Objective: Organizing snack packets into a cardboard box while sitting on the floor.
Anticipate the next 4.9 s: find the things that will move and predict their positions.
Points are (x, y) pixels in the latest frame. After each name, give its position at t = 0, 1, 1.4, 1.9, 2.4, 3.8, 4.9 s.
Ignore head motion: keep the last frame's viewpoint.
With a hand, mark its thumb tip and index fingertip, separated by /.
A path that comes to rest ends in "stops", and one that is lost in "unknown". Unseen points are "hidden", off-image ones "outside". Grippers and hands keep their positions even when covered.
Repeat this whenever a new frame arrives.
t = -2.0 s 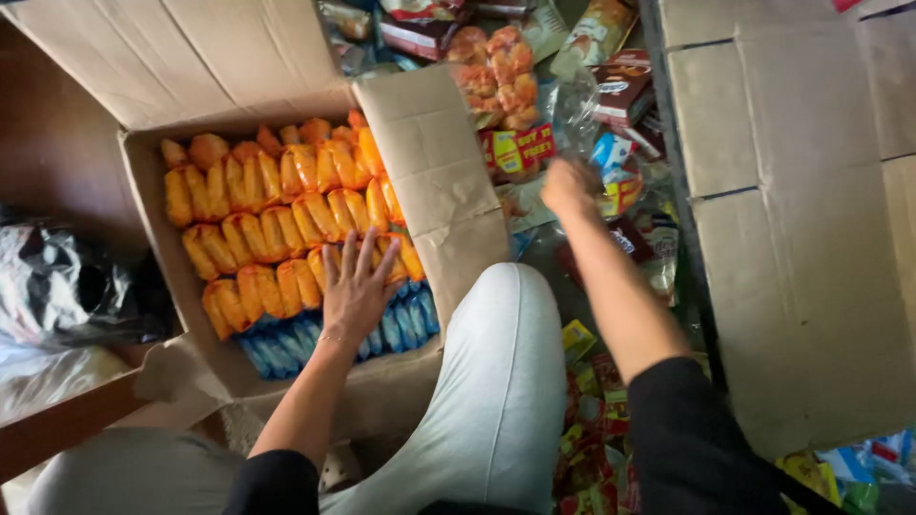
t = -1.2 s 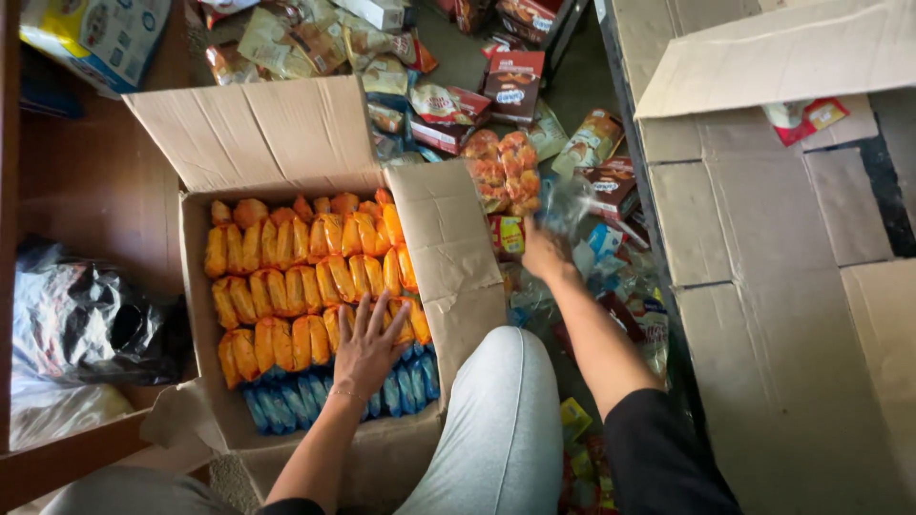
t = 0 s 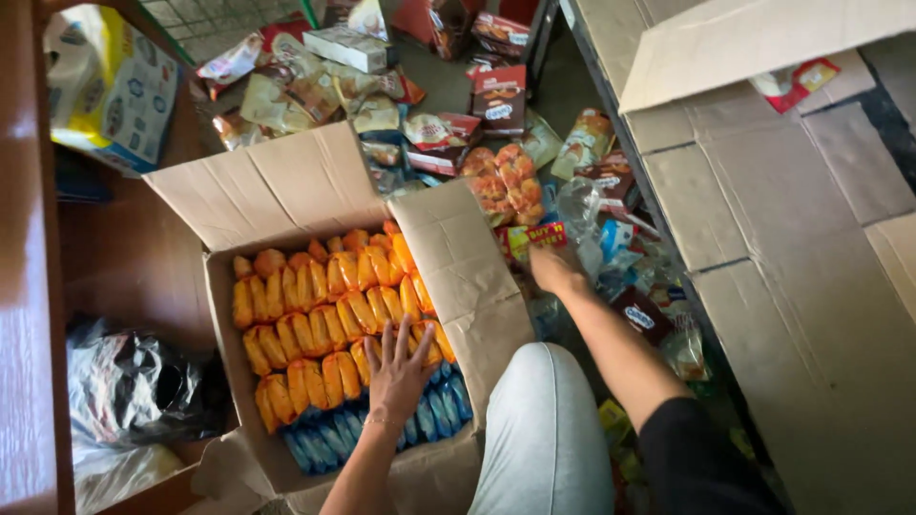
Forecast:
multipack of orange snack packets: (524, 243) (523, 249) (523, 249) (547, 246) (209, 384) (176, 387) (253, 383)
red and yellow promo label: (534, 237) hidden hidden (532, 264) outside (326, 465) hidden
crumpled clear plastic film: (580, 212) (580, 212) (580, 212) (580, 212) (580, 212) (455, 440) (462, 198)
left hand: (437, 362)/(430, 324) (446, 360)/(440, 320) (383, 412)/(375, 372) (353, 398)/(336, 367) (239, 397)/(273, 340) (178, 374)/(225, 336) (260, 358)/(283, 353)
right hand: (539, 260)/(538, 259) (533, 248)/(517, 221) (536, 241)/(534, 231) (566, 260)/(606, 235) (300, 368)/(313, 350) (452, 399)/(446, 368) (288, 380)/(299, 295)

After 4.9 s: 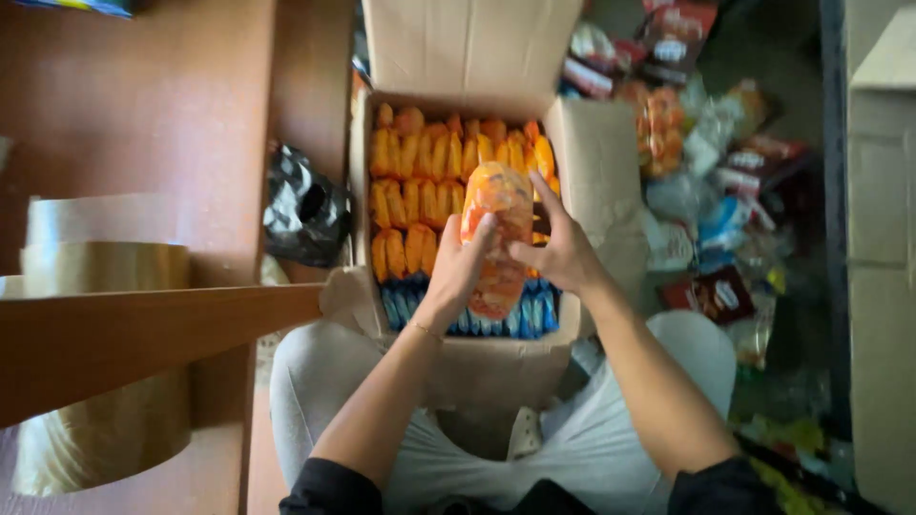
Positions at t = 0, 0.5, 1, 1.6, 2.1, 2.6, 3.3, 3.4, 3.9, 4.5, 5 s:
multipack of orange snack packets: (495, 236) (517, 240) (520, 256) (505, 271) (507, 260) (493, 250) (490, 238) (495, 241) (484, 234) (493, 247) (458, 236)
clear multipack outer wrapper: hidden hidden hidden hidden hidden hidden hidden hidden (460, 220) (461, 208) (432, 191)
left hand: (488, 218)/(486, 223) (498, 227)/(493, 228) (504, 238)/(499, 237) (505, 245)/(469, 256) (502, 243)/(469, 251) (433, 211)/(483, 206) (467, 224)/(481, 207) (472, 228)/(487, 212) (428, 202)/(470, 199) (451, 217)/(479, 207) (452, 224)/(438, 205)
right hand: (510, 247)/(535, 173) (508, 249)/(522, 183) (522, 223)/(534, 199) (520, 244)/(528, 244) (537, 223)/(527, 217) (601, 199)/(583, 205) (492, 256)/(525, 191) (497, 253)/(523, 192) (589, 223)/(548, 188) (532, 245)/(538, 173) (470, 289)/(471, 270)

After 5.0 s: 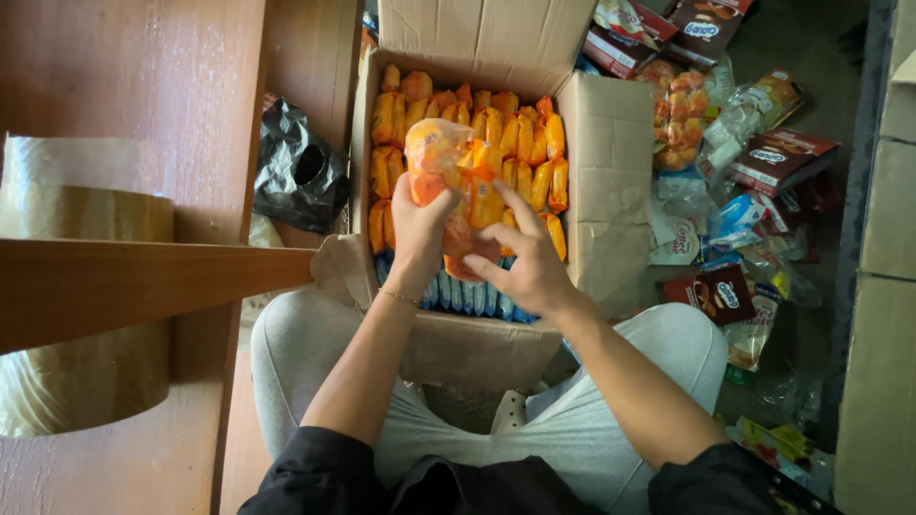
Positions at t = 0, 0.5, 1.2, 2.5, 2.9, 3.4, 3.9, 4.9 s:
multipack of orange snack packets: (458, 197) (453, 206) (416, 167) (485, 217) (507, 227) (507, 227) (510, 231) (541, 239)
clear multipack outer wrapper: (437, 150) (427, 163) (433, 110) (434, 278) (483, 281) (722, 130) (788, 202) (788, 202)
left hand: (456, 190)/(443, 168) (439, 185)/(442, 173) (368, 136)/(402, 105) (454, 163)/(451, 181) (450, 164)/(453, 166) (462, 233)/(438, 216) (449, 205)/(431, 192) (501, 241)/(490, 208)
right hand: (468, 260)/(472, 240) (467, 272)/(481, 268) (489, 271)/(494, 234) (496, 226)/(519, 158) (500, 276)/(461, 221) (710, 171)/(788, 139) (491, 233)/(470, 221) (517, 243)/(519, 205)

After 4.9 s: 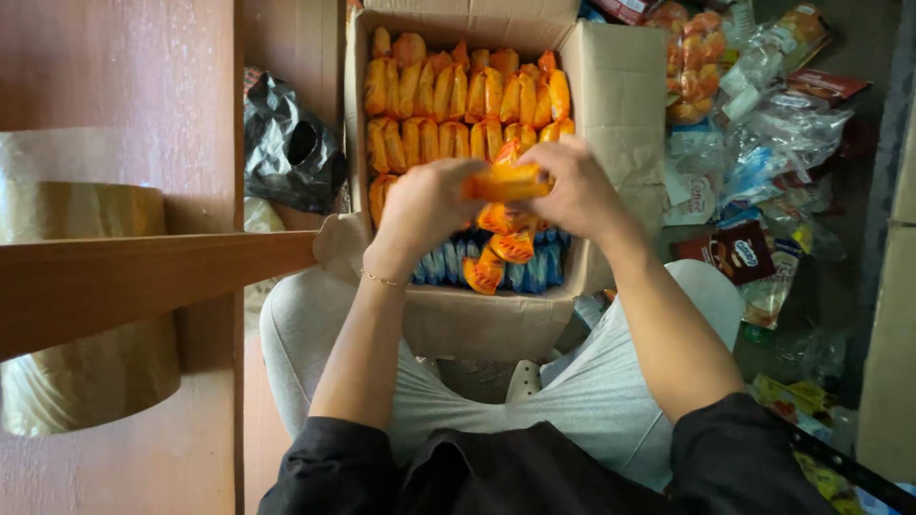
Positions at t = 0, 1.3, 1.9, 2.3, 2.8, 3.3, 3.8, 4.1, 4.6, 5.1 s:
multipack of orange snack packets: (501, 200) (357, 197) (311, 239) (298, 299) (445, 285) (316, 275) (406, 330) (458, 275) (441, 255) (443, 264)
left hand: (492, 210)/(479, 176) (366, 128)/(362, 103) (305, 166)/(340, 134) (420, 209)/(433, 168) (485, 216)/(489, 187) (303, 145)/(334, 102) (474, 234)/(477, 185) (485, 223)/(486, 164) (440, 204)/(406, 218) (426, 238)/(413, 228)
right hand: (509, 211)/(509, 170) (476, 226)/(475, 163) (438, 290)/(429, 232) (521, 232)/(508, 141) (492, 198)/(489, 158) (458, 267)/(447, 234) (523, 237)/(510, 178) (512, 185)/(498, 138) (447, 239)/(442, 234) (434, 253)/(442, 256)

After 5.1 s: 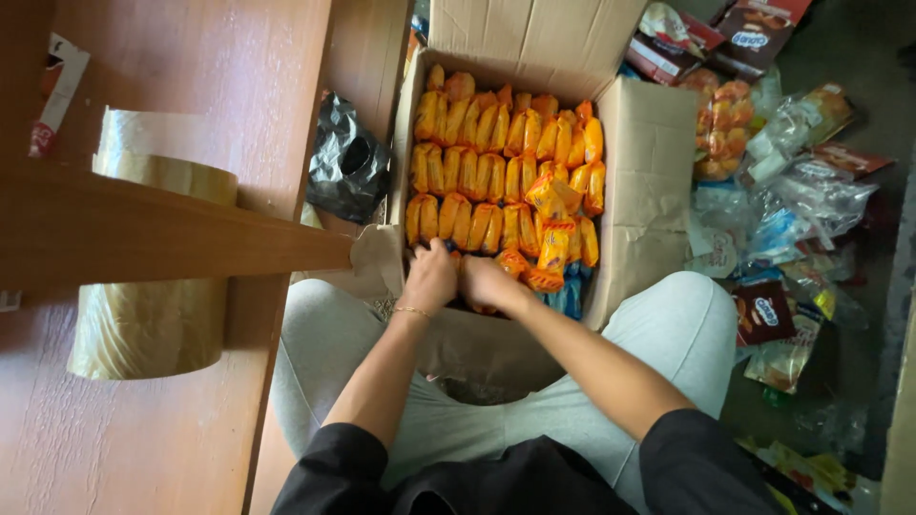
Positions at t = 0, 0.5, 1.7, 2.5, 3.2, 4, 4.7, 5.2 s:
multipack of orange snack packets: (465, 275) (482, 278) (482, 273) (484, 268) (459, 267) (479, 272) (452, 280) (452, 280)
bunch of orange snack packets: (555, 222) (555, 222) (555, 222) (555, 222) (555, 222) (553, 198) (524, 205) (511, 218)
left hand: (448, 261)/(437, 250) (465, 285)/(470, 254) (480, 283)/(481, 246) (473, 271)/(472, 247) (501, 271)/(511, 252) (498, 279)/(505, 271) (511, 212)/(488, 195) (497, 236)/(500, 217)
right hand: (454, 276)/(461, 280) (508, 277)/(498, 244) (481, 275)/(487, 261) (486, 277)/(488, 251) (518, 297)/(506, 289) (520, 269)/(513, 266) (492, 256)/(495, 235) (519, 244)/(521, 219)

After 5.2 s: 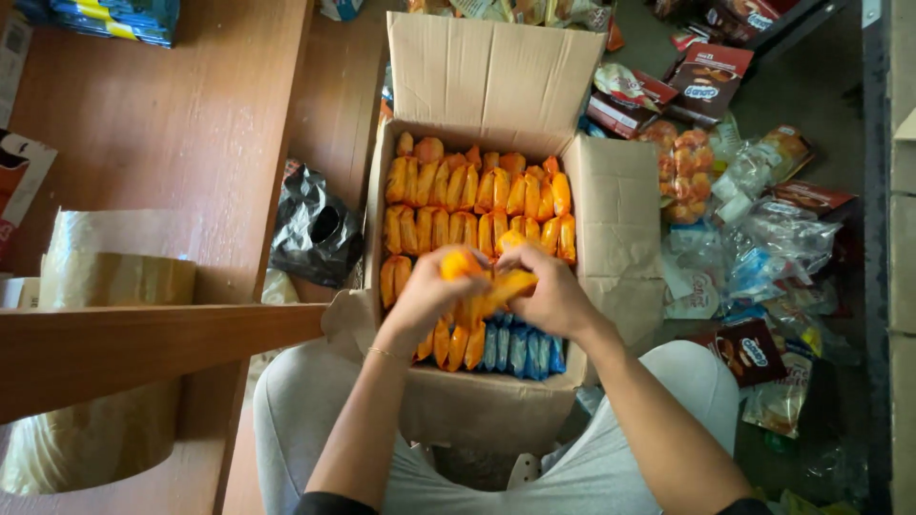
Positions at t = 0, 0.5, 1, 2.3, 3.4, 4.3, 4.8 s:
bunch of orange snack packets: (487, 279) (490, 286) (482, 272) (452, 268) (531, 325) (512, 316) (508, 314)
left hand: (482, 285)/(484, 265) (473, 279)/(504, 273) (490, 290)/(488, 236) (396, 260)/(453, 223) (530, 335)/(514, 298) (506, 283)/(495, 283) (486, 303)/(498, 293)
right hand: (505, 292)/(504, 267) (505, 282)/(504, 239) (492, 273)/(496, 240) (500, 258)/(500, 251) (547, 309)/(531, 302) (500, 321)/(505, 291) (491, 333)/(503, 294)

